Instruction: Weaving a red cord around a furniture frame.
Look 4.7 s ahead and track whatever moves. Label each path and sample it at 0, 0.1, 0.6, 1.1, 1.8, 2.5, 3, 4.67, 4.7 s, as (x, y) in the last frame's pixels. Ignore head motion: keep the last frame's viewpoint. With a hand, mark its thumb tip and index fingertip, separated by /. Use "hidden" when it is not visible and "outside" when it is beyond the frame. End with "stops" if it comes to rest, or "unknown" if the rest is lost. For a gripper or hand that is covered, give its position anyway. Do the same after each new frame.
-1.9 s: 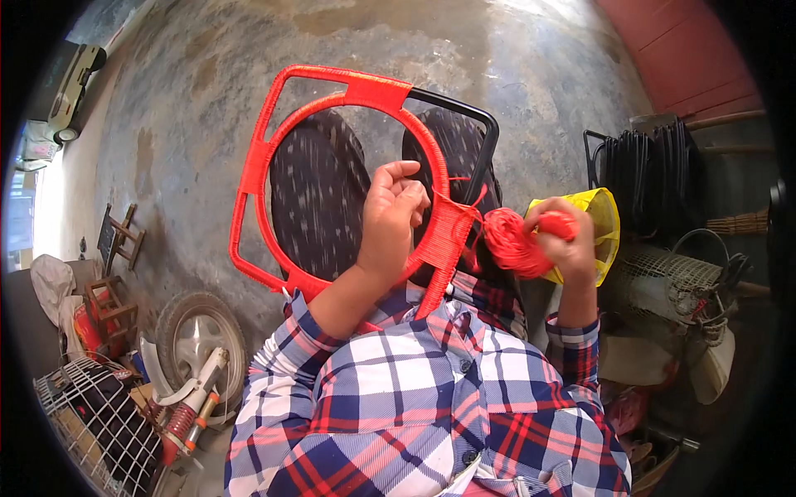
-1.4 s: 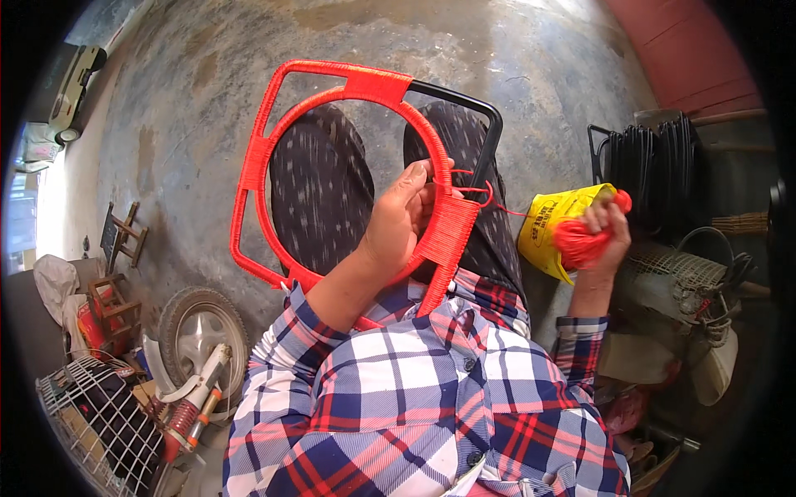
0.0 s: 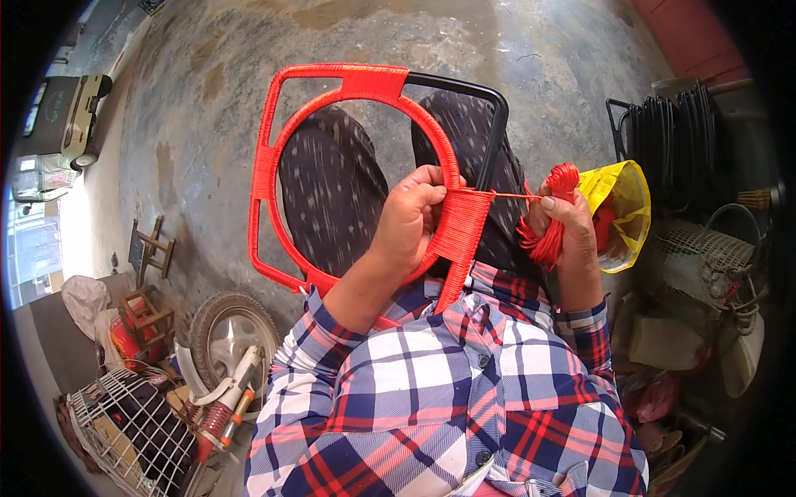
red cord-wrapped metal frame: (371, 186) (371, 186) (372, 190) (373, 188) (374, 187) (374, 185) (373, 180) (197, 88) (198, 87)
bundle of red cord: (551, 217) (551, 218) (551, 222) (543, 215) (540, 233) (539, 231) (558, 227) (517, 255) (517, 255)
left hand: (442, 189)/(455, 177) (441, 189)/(455, 177) (446, 191)/(457, 178) (451, 193)/(460, 178) (446, 188)/(458, 178) (445, 176)/(475, 187) (456, 182)/(466, 168) (125, 242)/(262, 46) (125, 243)/(265, 47)
right hand: (548, 199)/(545, 198) (548, 200)/(545, 197) (548, 203)/(546, 199) (551, 182)/(542, 180) (528, 208)/(530, 205) (530, 205)/(529, 201) (569, 188)/(563, 190) (511, 247)/(505, 228) (510, 246)/(505, 229)

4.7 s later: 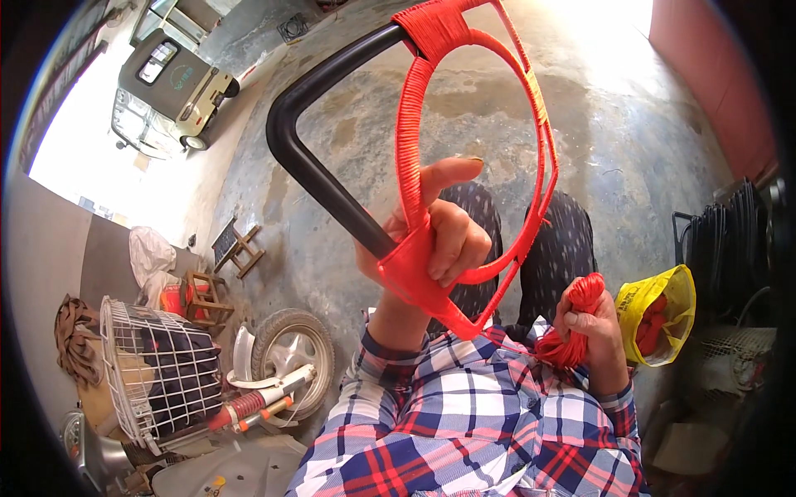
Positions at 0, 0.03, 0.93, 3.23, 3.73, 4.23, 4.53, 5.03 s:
red cord-wrapped metal frame: (435, 155) (435, 155) (468, 199) (458, 246) (459, 245) (455, 248) (464, 246) (469, 247)
bundle of red cord: (572, 326) (572, 325) (584, 316) (573, 313) (574, 311) (570, 322) (613, 308) (638, 301)
left hand: (343, 214)/(469, 148) (344, 214)/(470, 149) (492, 204)/(504, 227) (555, 272)/(548, 272) (555, 272)/(550, 272) (549, 282)/(551, 281) (540, 271)/(538, 274) (539, 269)/(538, 271)
right hand: (569, 317)/(567, 305) (569, 316)/(567, 305) (582, 303)/(577, 294) (560, 288)/(556, 290) (558, 288)/(554, 290) (567, 292)/(562, 290) (631, 267)/(623, 266) (667, 259)/(658, 262)

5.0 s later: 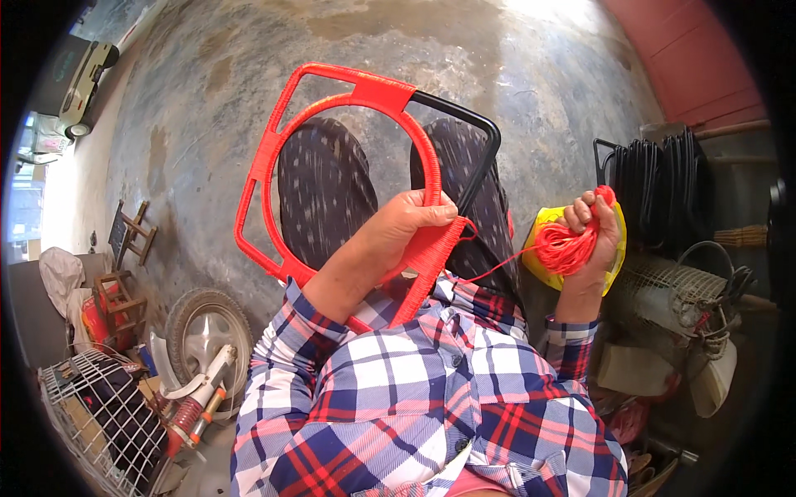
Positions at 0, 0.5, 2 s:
bundle of red cord: (572, 240) (545, 198) (460, 145)
left hand: (452, 212)/(451, 213) (446, 198)/(459, 197) (436, 185)/(462, 189)
right hand: (605, 198)/(594, 200) (547, 197)/(548, 149) (477, 214)/(487, 179)

